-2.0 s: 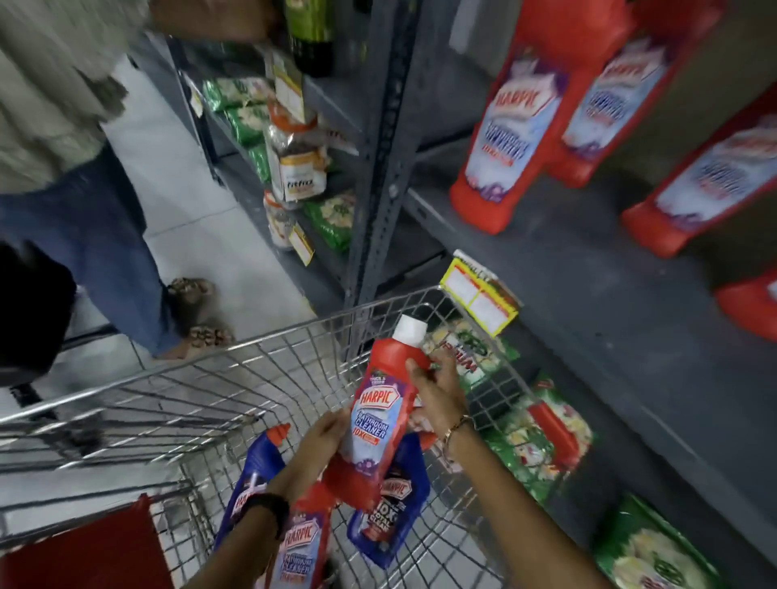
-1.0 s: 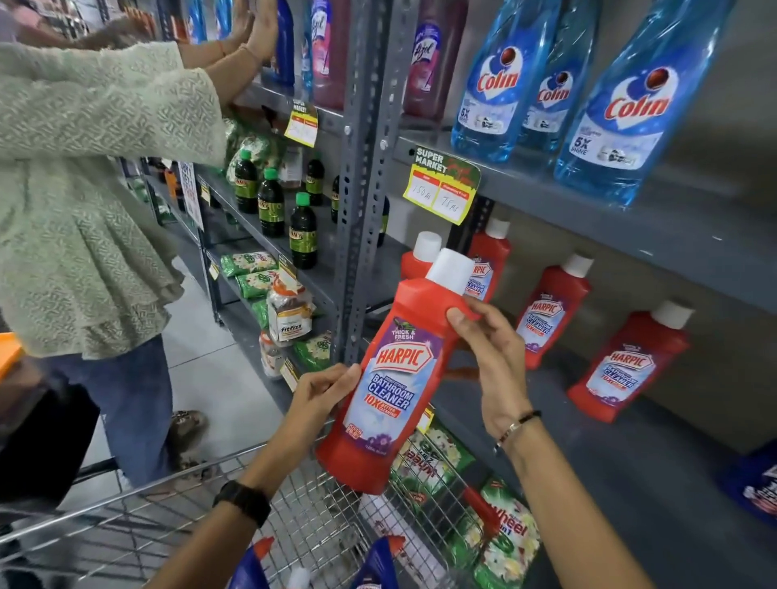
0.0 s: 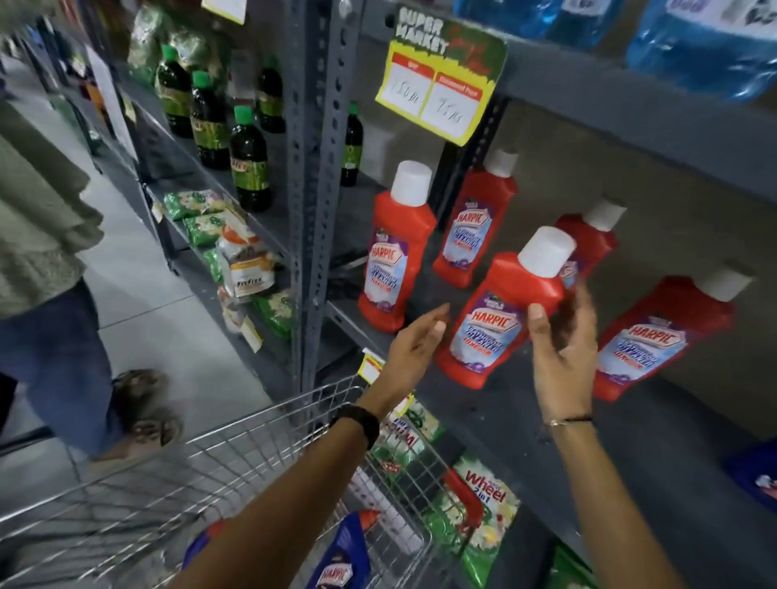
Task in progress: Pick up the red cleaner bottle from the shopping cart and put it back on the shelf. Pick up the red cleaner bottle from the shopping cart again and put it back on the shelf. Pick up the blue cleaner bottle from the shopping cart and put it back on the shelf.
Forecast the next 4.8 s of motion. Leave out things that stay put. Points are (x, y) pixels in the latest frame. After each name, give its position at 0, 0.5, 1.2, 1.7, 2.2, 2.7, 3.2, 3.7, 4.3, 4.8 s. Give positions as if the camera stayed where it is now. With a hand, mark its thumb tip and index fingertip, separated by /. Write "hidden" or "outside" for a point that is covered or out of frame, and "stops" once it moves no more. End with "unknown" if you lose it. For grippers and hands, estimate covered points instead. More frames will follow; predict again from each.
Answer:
red Harpic bottle with white cap: outside outside outside (285, 492) (330, 450) (359, 466) (529, 442) (595, 394) (613, 407) (613, 407)
blue Harpic bottle with orange cap: (342, 559) (342, 559) (342, 559) (342, 559) (342, 559) (342, 559) (342, 559) (342, 559) (342, 559) outside
left hand: (448, 326)/(454, 310) (199, 567)/(206, 553) outside (275, 480)/(292, 492) (289, 438)/(337, 407) (309, 499)/(359, 436) (511, 431)/(533, 446) (575, 388)/(581, 392) (351, 476)/(346, 463) (310, 583)/(317, 588)
right hand: (541, 301)/(578, 270) (279, 548)/(299, 535) (260, 564)/(280, 562) (321, 419)/(329, 412) (400, 266)/(432, 263) (455, 295)/(468, 280) (678, 379)/(664, 357) (704, 381)/(733, 351) (424, 457)/(437, 440) (348, 531)/(361, 542)

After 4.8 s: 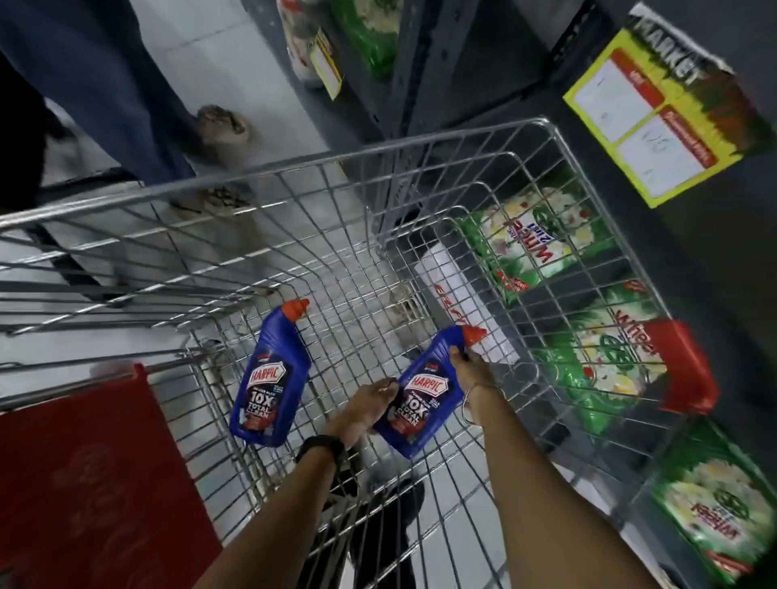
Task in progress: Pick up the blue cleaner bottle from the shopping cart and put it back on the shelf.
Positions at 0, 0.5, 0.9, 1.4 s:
blue Harpic bottle with orange cap: (425, 395) (454, 343) hidden hidden
left hand: (398, 386)/(404, 391) (421, 315)/(410, 312) unknown
right hand: (444, 344)/(453, 355) (496, 250)/(514, 266) unknown

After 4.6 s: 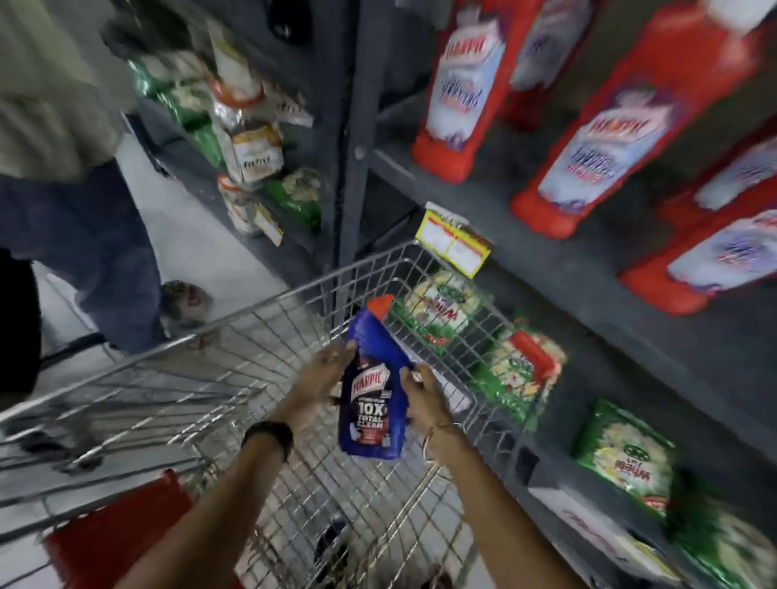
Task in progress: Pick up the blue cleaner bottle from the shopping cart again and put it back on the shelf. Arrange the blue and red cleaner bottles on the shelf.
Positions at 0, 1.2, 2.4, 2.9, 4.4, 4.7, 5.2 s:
red Harpic bottle with white cap: (722, 255) (722, 255) (722, 255) (722, 255) (722, 255) (722, 255) (723, 221)
blue Harpic bottle with orange cap: (373, 389) outside outside outside outside outside outside
left hand: (358, 338)/(360, 356) (714, 156)/outside outside outside outside outside (658, 244)/(655, 234)
right hand: (392, 369)/(393, 371) outside outside outside outside outside (667, 291)/(689, 275)

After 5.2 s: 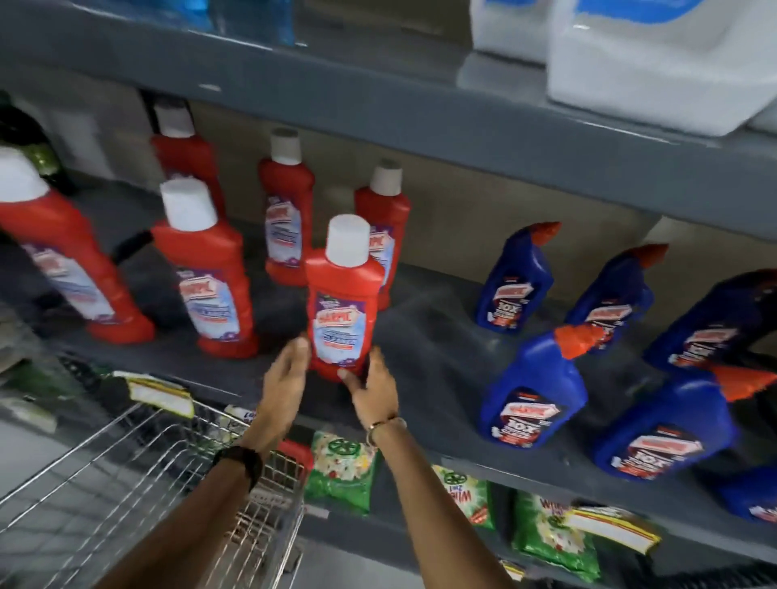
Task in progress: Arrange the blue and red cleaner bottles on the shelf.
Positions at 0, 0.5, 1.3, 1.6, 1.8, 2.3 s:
red Harpic bottle with white cap: (206, 282) (206, 282) (226, 283) (231, 297) stops
red Harpic bottle with white cap: (341, 310) (353, 325) (362, 326) stops
left hand: (306, 342)/(311, 330) (321, 357)/(330, 349) (199, 318)/(208, 308) (194, 326)/(221, 323) (191, 327)/(220, 322) (188, 327)/(207, 314)
right hand: (335, 371)/(361, 346) (342, 387)/(364, 366) (237, 349)/(259, 325) (239, 363)/(263, 346) (246, 364)/(267, 344) (239, 367)/(269, 336)

